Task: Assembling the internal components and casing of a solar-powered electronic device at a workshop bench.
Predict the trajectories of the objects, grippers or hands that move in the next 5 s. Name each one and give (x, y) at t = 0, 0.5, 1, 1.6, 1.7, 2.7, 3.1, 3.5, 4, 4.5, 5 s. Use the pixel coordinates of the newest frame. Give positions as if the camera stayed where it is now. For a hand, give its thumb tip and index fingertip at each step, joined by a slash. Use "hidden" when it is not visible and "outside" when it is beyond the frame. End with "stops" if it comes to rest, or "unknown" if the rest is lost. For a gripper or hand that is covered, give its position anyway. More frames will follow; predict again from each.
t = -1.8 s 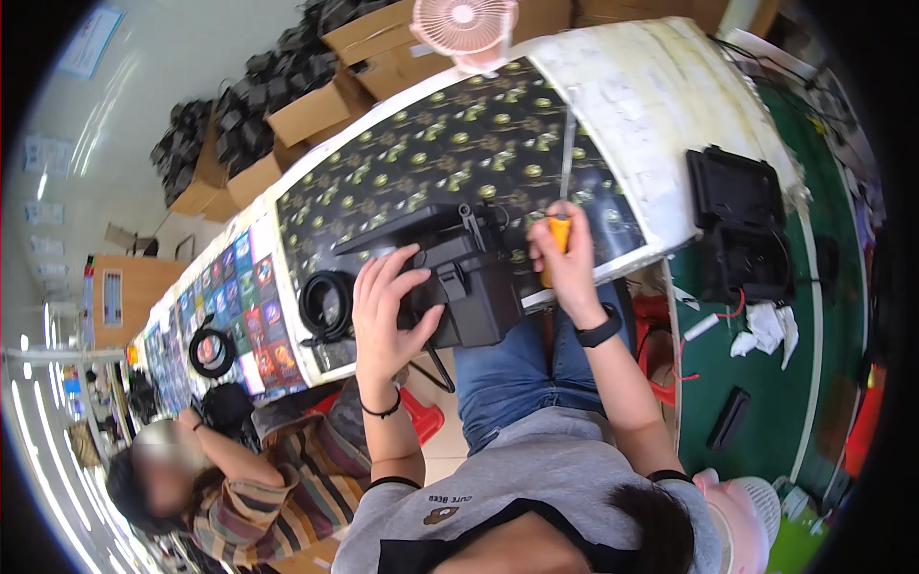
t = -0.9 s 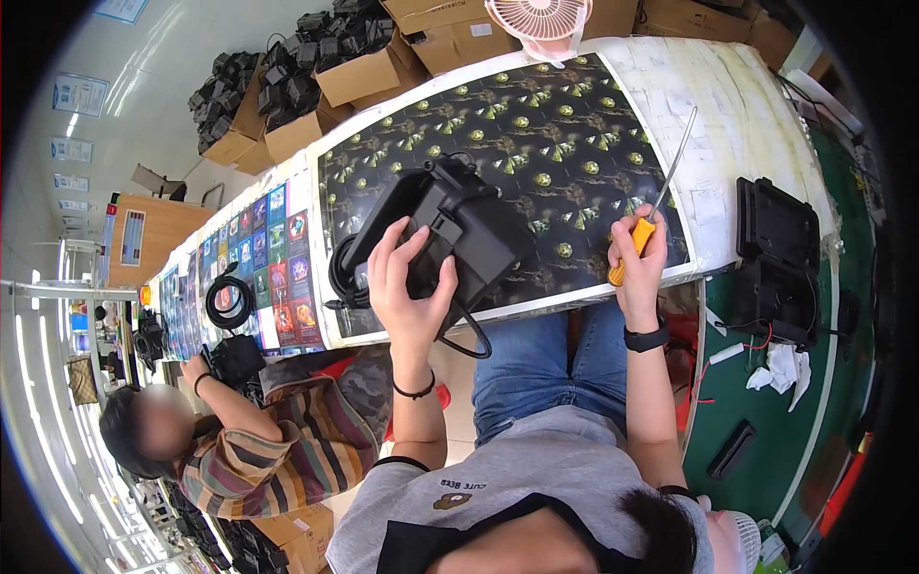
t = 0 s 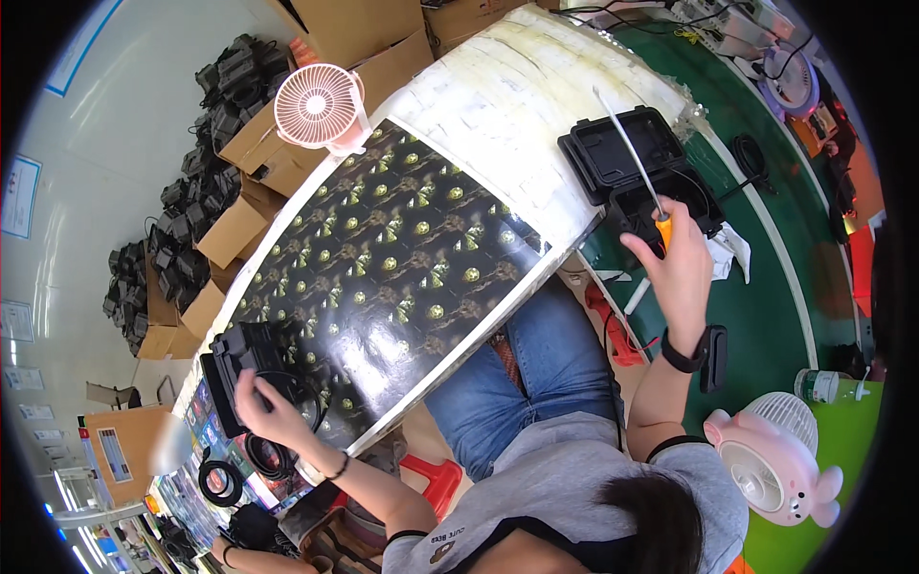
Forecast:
yellow-handled screwdriver: (652, 194) (660, 161) (343, 346) (677, 240) (669, 243) (708, 124) (785, 225) (807, 366) (817, 369) (735, 300) (758, 312)
black solar-panel case: (639, 175) (637, 163) (363, 272) (358, 278) (359, 279) (375, 276) (387, 275) stops
white cloth: (727, 254) (727, 254) (727, 254) (636, 281) (635, 282) (628, 134) (711, 187) (795, 285) (800, 308) (781, 351) (781, 351)
left hand: (258, 374)/(249, 369) (325, 385)/(323, 379) (359, 353)/(335, 334) (418, 336)/(389, 317) (415, 337)/(388, 319) (420, 340)/(390, 338) (405, 337)/(378, 335) (398, 340)/(368, 331) stops
right hand: (631, 241)/(661, 217) (630, 194)/(655, 188) (387, 361)/(387, 335) (653, 281)/(681, 259) (651, 297)/(677, 264) (654, 140)/(678, 130) (729, 198)/(750, 207) (796, 301)/(803, 331) (802, 320)/(809, 345) (760, 297)/(756, 297) (776, 306)/(773, 310)

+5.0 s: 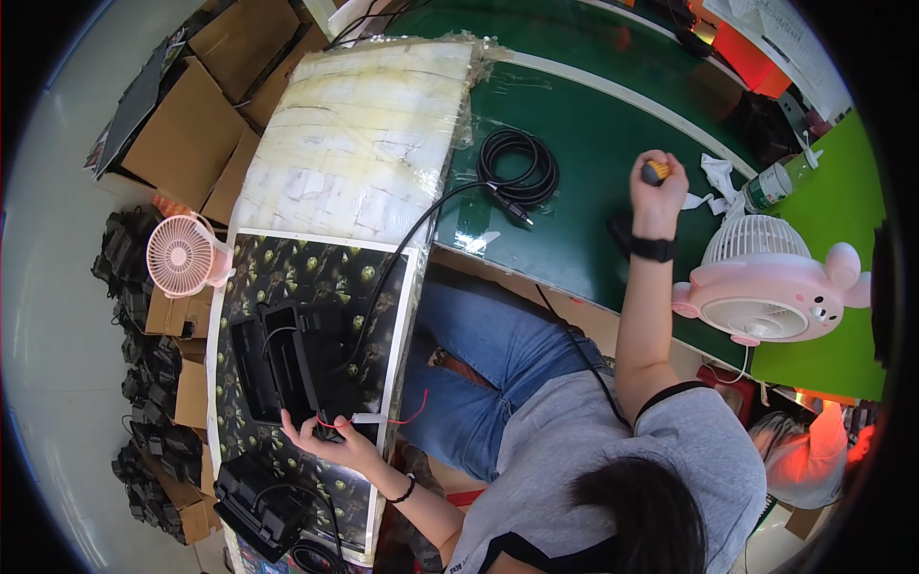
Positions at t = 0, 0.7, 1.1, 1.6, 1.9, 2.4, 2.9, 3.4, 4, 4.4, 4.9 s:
yellow-handled screwdriver: (655, 171) (367, 246) (342, 270) (307, 289) (298, 292) (323, 267) (342, 262) (309, 254) (281, 266) (231, 272) (234, 269)
black solar-panel case: (294, 364) (330, 391) (323, 395) (332, 377) (340, 370) (333, 395) (345, 383) (302, 366) (308, 380) (280, 376) (283, 375)
left hand: (335, 416)/(317, 419) (391, 451)/(356, 455) (376, 464)/(350, 463) (327, 509)/(305, 496) (291, 508)/(292, 483) (381, 422)/(343, 412) (426, 411)/(394, 373) (386, 399)/(360, 367) (382, 381)/(351, 359) (343, 399)/(306, 391) (346, 404)/(312, 411)
right hand: (669, 152)/(668, 158) (360, 276)/(366, 261) (346, 307)/(349, 288) (323, 317)/(325, 298) (313, 320)/(318, 301) (329, 320)/(331, 296) (343, 319)/(347, 286) (315, 308)/(318, 268) (288, 320)/(293, 289) (236, 308)/(250, 288) (236, 308)/(252, 284)

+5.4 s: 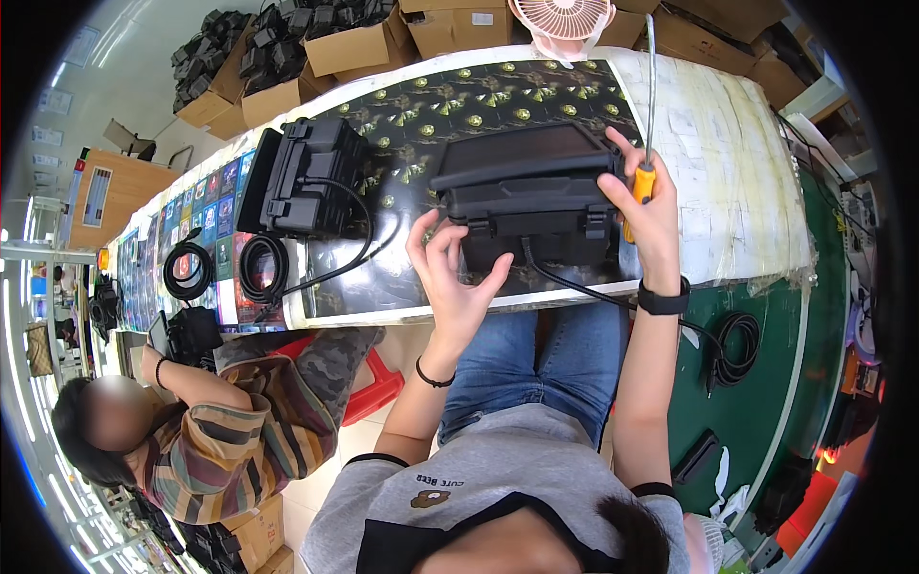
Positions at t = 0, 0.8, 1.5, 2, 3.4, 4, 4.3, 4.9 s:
yellow-handled screwdriver: (648, 151) (679, 203) (649, 202) (621, 152) (628, 174) (591, 258) (580, 260) (575, 256)
black solar-panel case: (528, 201) (528, 197) (529, 197) (544, 176) (535, 155) (532, 154) (523, 151) (523, 153)
left hand: (508, 257)/(463, 228) (502, 249)/(472, 212) (497, 249)/(472, 219) (556, 194)/(548, 129) (524, 173)/(525, 119) (492, 138)/(491, 116) (483, 152)/(486, 131) unknown
right hand: (600, 172)/(632, 173) (631, 196)/(645, 209) (590, 213)/(616, 217) (575, 176)/(605, 160) (613, 207)/(635, 176) (609, 296)/(615, 273) (597, 299)/(603, 274) (594, 300)/(598, 276)

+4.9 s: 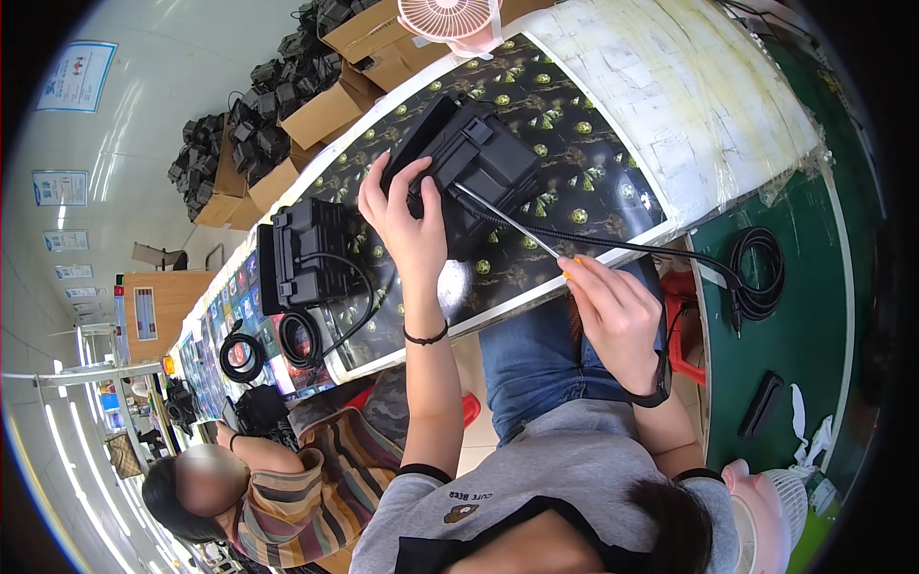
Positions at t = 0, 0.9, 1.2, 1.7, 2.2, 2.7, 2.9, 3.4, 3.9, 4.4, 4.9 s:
yellow-handled screwdriver: (543, 245) (540, 271) (536, 284) (522, 267) (518, 278) (563, 272) (594, 247) (572, 259) (556, 264) (548, 263) (543, 257)
right hand: (581, 281)/(570, 257) (582, 288)/(549, 268) (577, 307)/(545, 285) (555, 315)/(540, 274) (542, 319)/(528, 276) (581, 317)/(563, 278) (606, 289)/(592, 251) (599, 298)/(584, 269) (592, 302)/(578, 268) (579, 302)/(567, 270) (576, 300)/(564, 267)

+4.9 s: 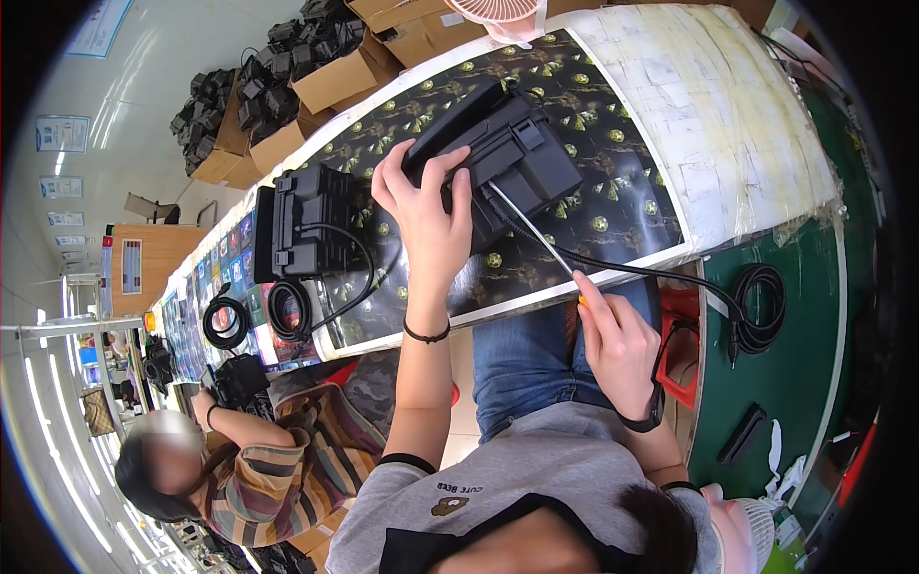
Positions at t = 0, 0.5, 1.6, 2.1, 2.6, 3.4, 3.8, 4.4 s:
yellow-handled screwdriver: (560, 260) (552, 276) (553, 278) (612, 276) (625, 128) (639, 142) (639, 134) (644, 166)
black solar-panel case: (494, 156) hidden (490, 156) (489, 157) (525, 201) (482, 215) (489, 220) (464, 234)
right hand: (586, 308)/(580, 273) (568, 323)/(561, 282) (582, 296)/(546, 274) (614, 313)/(625, 272) (594, 161)/(599, 156) (564, 170)/(597, 163) (578, 168)/(606, 167) (557, 204)/(596, 196)

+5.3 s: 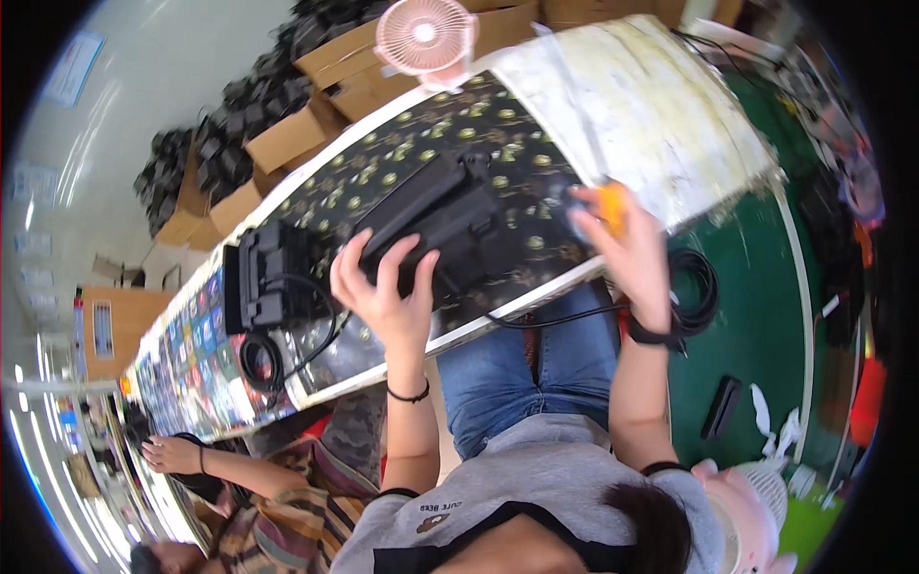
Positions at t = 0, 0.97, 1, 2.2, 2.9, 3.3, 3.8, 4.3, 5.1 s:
yellow-handled screwdriver: (603, 175) (642, 138) (617, 123) (624, 177) (765, 150) (806, 159) (786, 156) (771, 121) (792, 121)
black solar-panel case: (435, 225) (373, 234) (374, 232) (245, 280) stops
coiled black cable: (691, 291) (584, 189) (554, 173) (233, 262) (215, 270) stops
left hand: (432, 254)/(415, 242) (443, 278)/(329, 259) (441, 279)/(328, 262) (279, 288)/(219, 314) (482, 263)/(474, 236) (528, 276)/(530, 252) stops
right hand: (580, 213)/(597, 194) (623, 206)/(649, 177) (591, 197)/(616, 163) (597, 200)/(604, 196) (751, 129)/(734, 126) (783, 151)/(788, 164) (774, 157)/(776, 160) (772, 143)/(775, 138) (780, 136)/(782, 137)

